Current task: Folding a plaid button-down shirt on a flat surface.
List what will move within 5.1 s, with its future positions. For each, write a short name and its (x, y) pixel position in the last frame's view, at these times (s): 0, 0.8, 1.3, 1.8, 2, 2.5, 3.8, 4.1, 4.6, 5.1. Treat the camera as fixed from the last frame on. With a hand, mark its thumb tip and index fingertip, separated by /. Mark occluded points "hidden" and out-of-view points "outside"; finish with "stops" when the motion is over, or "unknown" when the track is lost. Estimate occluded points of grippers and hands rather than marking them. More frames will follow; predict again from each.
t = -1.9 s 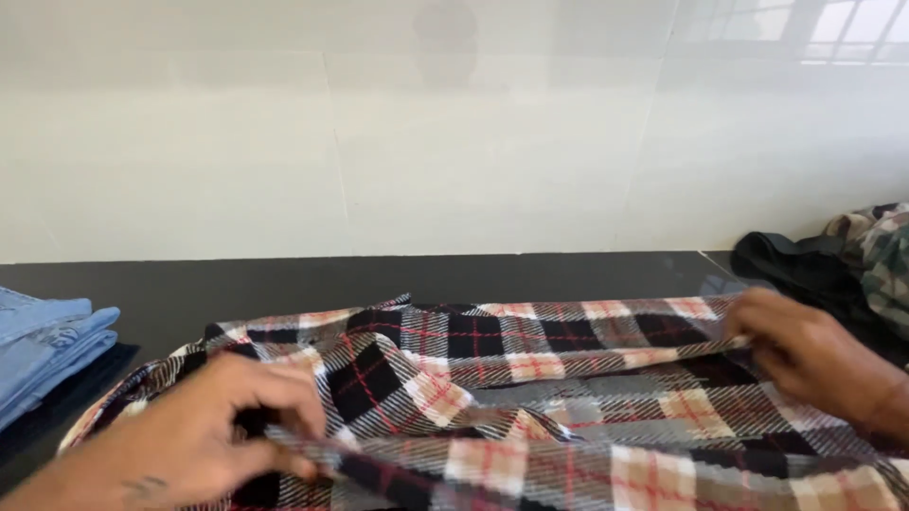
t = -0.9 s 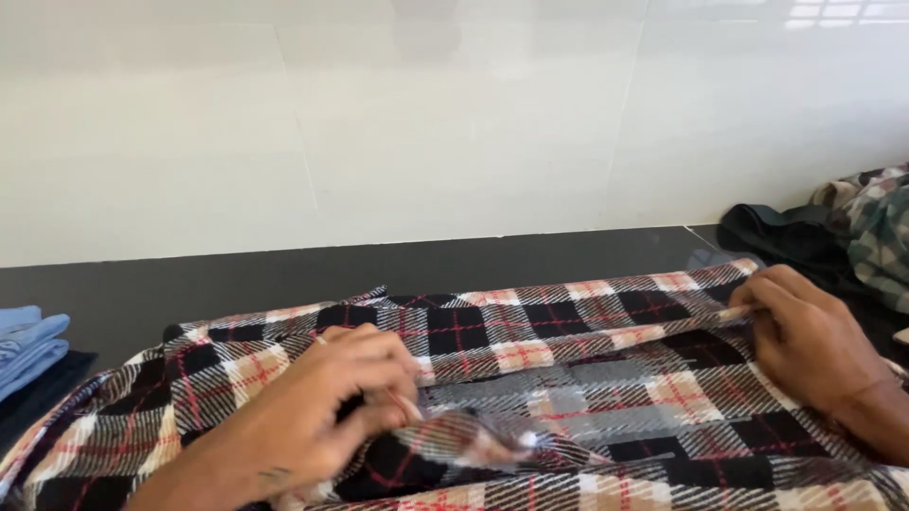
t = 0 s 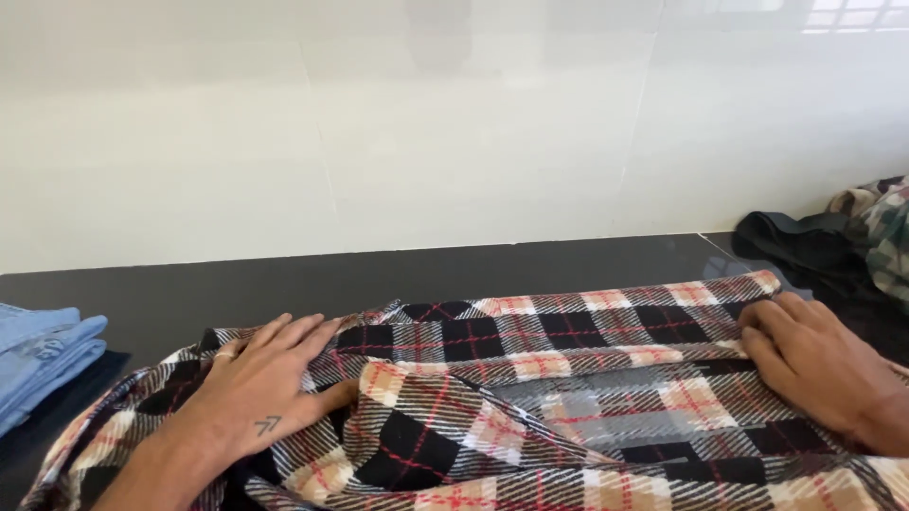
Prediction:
left hand: (354, 387)/(328, 326) (402, 311)/(397, 310) (458, 351)/(454, 306) (459, 359)/(454, 307) (461, 356)/(459, 301) (461, 364)/(451, 314) (296, 331)/(273, 292) (310, 341)/(297, 290) (355, 381)/(355, 366) (352, 391)/(355, 367)
right hand: (749, 329)/(755, 320) (553, 331)/(539, 290) (533, 331)/(523, 292) (693, 313)/(680, 281) (657, 292)/(667, 258) (461, 339)/(465, 296) (675, 336)/(651, 305) (662, 300)/(669, 289) outside/(816, 478) (778, 459)/(741, 468)

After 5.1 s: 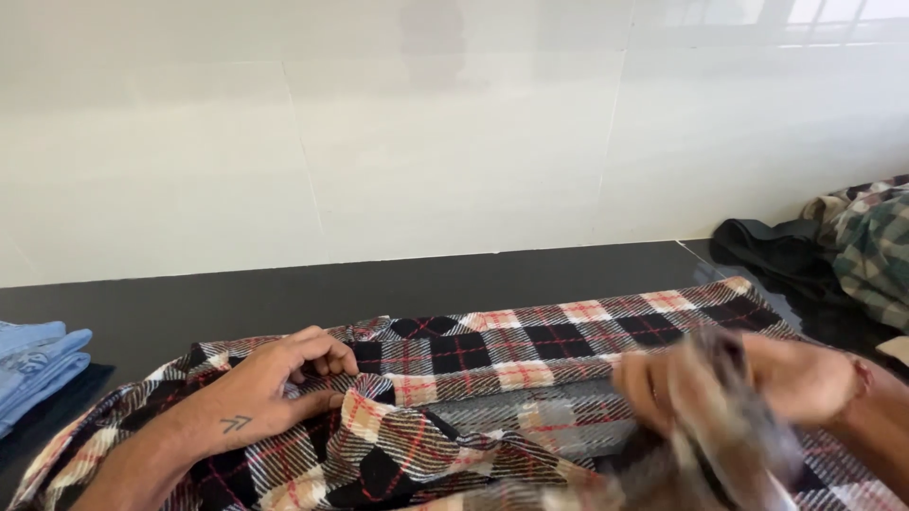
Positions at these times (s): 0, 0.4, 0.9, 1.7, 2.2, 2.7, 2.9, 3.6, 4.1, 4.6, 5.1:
black, beige and red plaid shirt: (472, 409) (472, 407) (471, 407) (467, 404) (467, 402) (459, 403) (462, 404) (463, 405) (455, 401) stops
left hand: (355, 399)/(357, 376) (322, 368)/(329, 377) (298, 424)/(311, 398) (330, 322)/(315, 315) (380, 454)/(401, 388) (369, 421)/(394, 389) (378, 437)/(407, 392) (400, 453)/(409, 393) (649, 301)/(660, 279) (642, 297)/(617, 288) (391, 306)/(363, 317)
right hand: (759, 451)/(727, 462) (710, 267)/(691, 261) (724, 267)/(704, 257) (713, 275)/(703, 281) (720, 281)/(718, 266) (754, 302)/(742, 291) (725, 276)/(725, 268) (706, 291)/(722, 305) (686, 310)/(706, 296) (707, 297)/(718, 289) (712, 296)/(715, 281)

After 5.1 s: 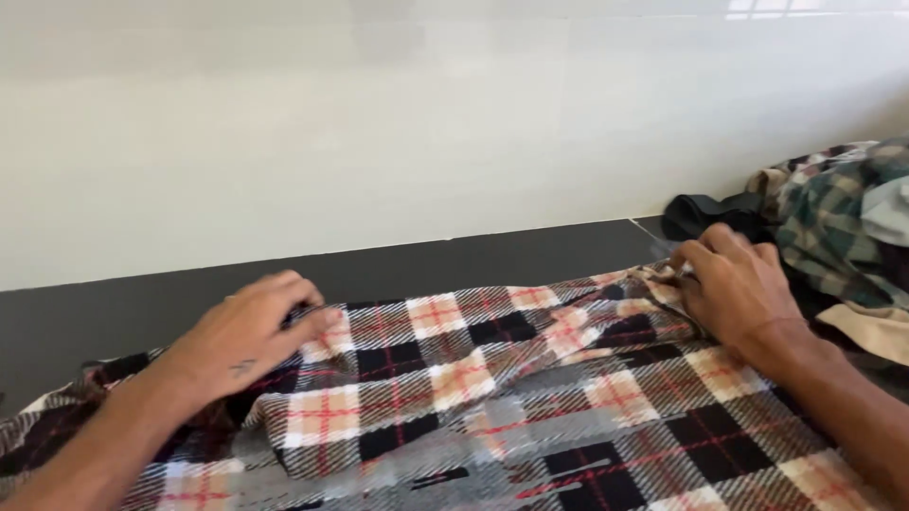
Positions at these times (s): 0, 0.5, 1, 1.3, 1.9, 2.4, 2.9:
black, beige and red plaid shirt: (419, 406) (394, 434) (384, 434) (376, 436) (397, 424) (410, 423) (406, 426)
left hand: (341, 316)/(311, 328) (237, 350)/(200, 362) (218, 354)/(189, 378) (216, 341)/(189, 360) (305, 347)/(280, 332) (278, 336)/(275, 310) (398, 492)/(412, 384)
right hand: (678, 282)/(681, 266) (379, 489)/(373, 401) (306, 442)/(288, 399) (318, 451)/(309, 416) (502, 321)/(543, 317) (573, 311)/(613, 294) (610, 275)/(649, 271)

